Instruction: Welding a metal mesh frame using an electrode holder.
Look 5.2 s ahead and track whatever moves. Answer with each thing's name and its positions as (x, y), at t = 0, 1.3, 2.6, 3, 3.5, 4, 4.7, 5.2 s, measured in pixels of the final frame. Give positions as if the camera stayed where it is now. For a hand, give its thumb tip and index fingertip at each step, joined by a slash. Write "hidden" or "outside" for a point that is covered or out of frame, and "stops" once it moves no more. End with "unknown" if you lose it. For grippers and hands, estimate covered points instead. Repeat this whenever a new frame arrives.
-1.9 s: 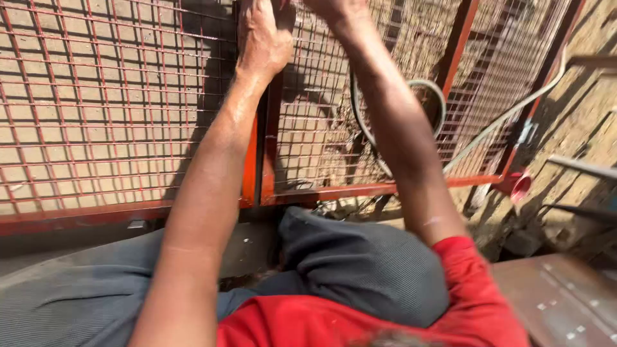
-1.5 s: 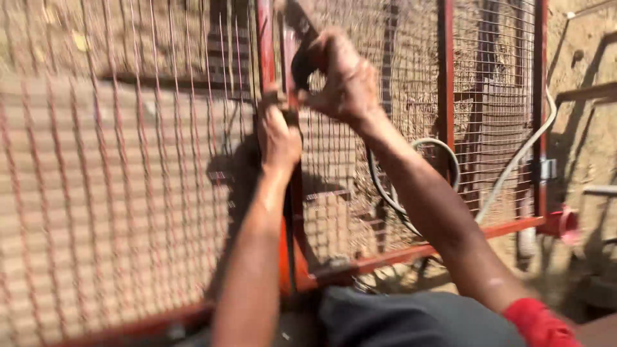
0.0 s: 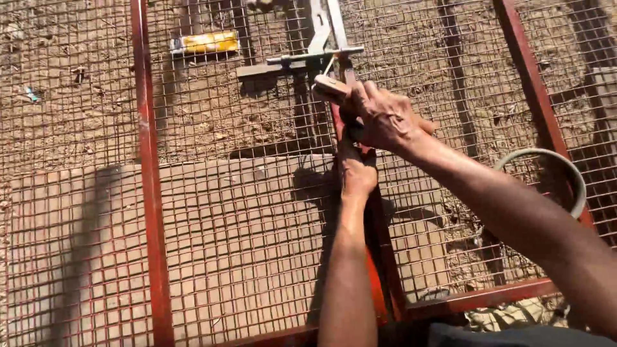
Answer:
red-brown electrode holder with cable: (362, 106) (345, 96) (344, 99) (346, 99) (346, 98) (347, 98) (346, 96) (351, 100)
left hand: (367, 141)/(349, 118) (361, 140)/(337, 113) (364, 143)/(335, 115) (363, 143)/(335, 116) (363, 145)/(336, 116) (362, 140)/(335, 117) (363, 141)/(333, 114) (358, 147)/(335, 120)
right hand: (349, 121)/(354, 86) (337, 115)/(345, 85) (337, 119)/(344, 85) (338, 119)/(346, 85) (340, 123)/(347, 83) (335, 114)/(348, 89) stops

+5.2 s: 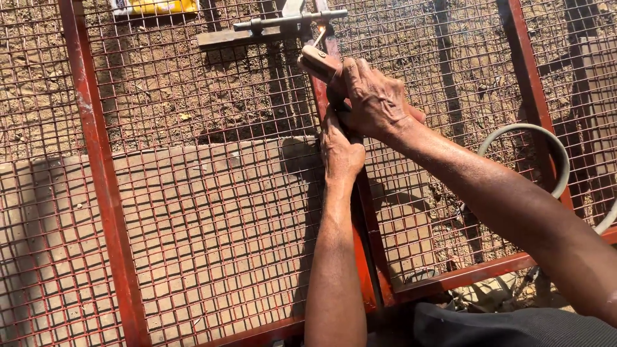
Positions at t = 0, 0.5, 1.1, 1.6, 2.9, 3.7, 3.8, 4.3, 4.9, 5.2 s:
red-brown electrode holder with cable: (347, 83) (348, 83) (386, 77) (382, 74) (381, 71) (421, 79) (406, 83) (317, 97) (312, 88) (312, 87)
left hand: (357, 133)/(331, 104) (359, 134)/(330, 104) (365, 134)/(344, 101) (370, 143)/(347, 111) (372, 141)/(346, 108) (366, 137)/(357, 114) (355, 134)/(348, 119) (330, 141)/(313, 123) (338, 137)/(310, 122) (340, 138)/(309, 121)
right hand: (331, 105)/(349, 75) (336, 109)/(350, 71) (358, 90)/(387, 67) (356, 84)/(382, 63) (354, 83)/(379, 65) (406, 77)/(418, 65) (398, 82)/(403, 69) (313, 111)/(316, 68) (314, 110)/(316, 55) (310, 108)/(317, 55)

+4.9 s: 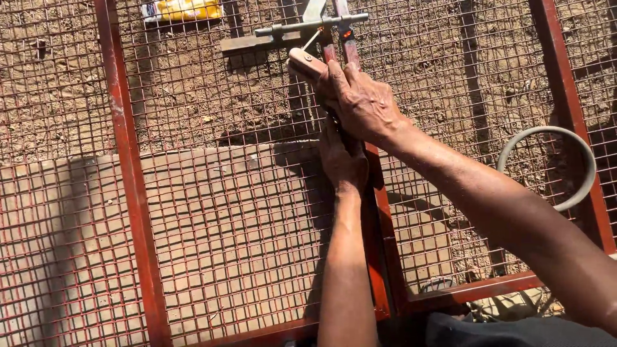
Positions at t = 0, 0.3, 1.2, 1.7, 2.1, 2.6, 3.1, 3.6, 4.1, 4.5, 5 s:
red-brown electrode holder with cable: (330, 83) (330, 82) (329, 83) (329, 80) (328, 81) (330, 80) (330, 82) (331, 78) (384, 90) (371, 83) (368, 79)
left hand: (357, 131)/(329, 117) (359, 133)/(328, 116) (357, 131)/(325, 113) (359, 128)/(324, 111) (354, 129)/(323, 111) (356, 126)/(323, 110) (357, 128)/(323, 111) (353, 128)/(321, 113) (346, 138)/(332, 119) (365, 140)/(352, 120) (365, 139)/(352, 118)
right hand: (332, 104)/(333, 50) (329, 102)/(333, 49) (332, 104)/(332, 49) (330, 100)/(335, 55) (328, 102)/(333, 48) (330, 100)/(337, 57) (328, 103)/(335, 53) (329, 98)/(337, 61) (388, 77)/(379, 79) (374, 74)/(368, 74) (370, 68)/(363, 70)

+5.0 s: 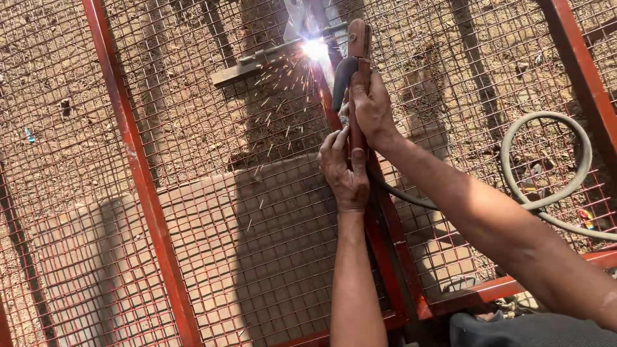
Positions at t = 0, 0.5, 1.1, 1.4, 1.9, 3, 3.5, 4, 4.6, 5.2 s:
red-brown electrode holder with cable: (357, 87) (356, 85) (355, 85) (353, 86) (354, 90) (353, 92) (350, 90) (348, 89) (346, 90) (320, 128)
left hand: (358, 148)/(345, 128) (358, 147)/(344, 128) (360, 146)/(344, 129) (360, 146)/(345, 128) (358, 146)/(344, 129) (359, 143)/(345, 132) (359, 143)/(343, 130) (359, 143)/(343, 130) (360, 142)/(343, 128) (345, 159)/(328, 150)
right hand: (355, 75)/(350, 79) (356, 78)/(351, 80) (353, 76)/(350, 78) (352, 76)/(349, 81) (355, 80)/(350, 86) (352, 83)/(349, 85) (347, 82)/(345, 86) (346, 84)/(346, 80) (342, 84)/(344, 77) (312, 141)/(311, 96)

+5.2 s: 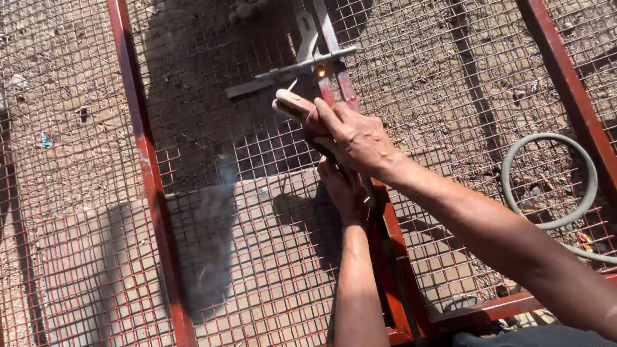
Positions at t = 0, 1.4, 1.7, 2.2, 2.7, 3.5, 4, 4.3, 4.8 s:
red-brown electrode holder with cable: (326, 125) (328, 104) (329, 104) (327, 97) (326, 103) (326, 99) (325, 104) (327, 102) (328, 100)
left hand: (347, 158)/(330, 150) (360, 146)/(330, 132) (362, 145)/(331, 133) (368, 146)/(331, 128) (367, 145)/(334, 129) (369, 145)/(330, 126) (370, 144)/(332, 129) stops
right hand: (317, 138)/(319, 94) (327, 122)/(324, 75) (327, 123)/(324, 78) (326, 116)/(325, 73) (323, 120)/(320, 76) (324, 119)/(324, 75) (327, 121)/(318, 77) (327, 121)/(321, 74) (329, 116)/(325, 75)

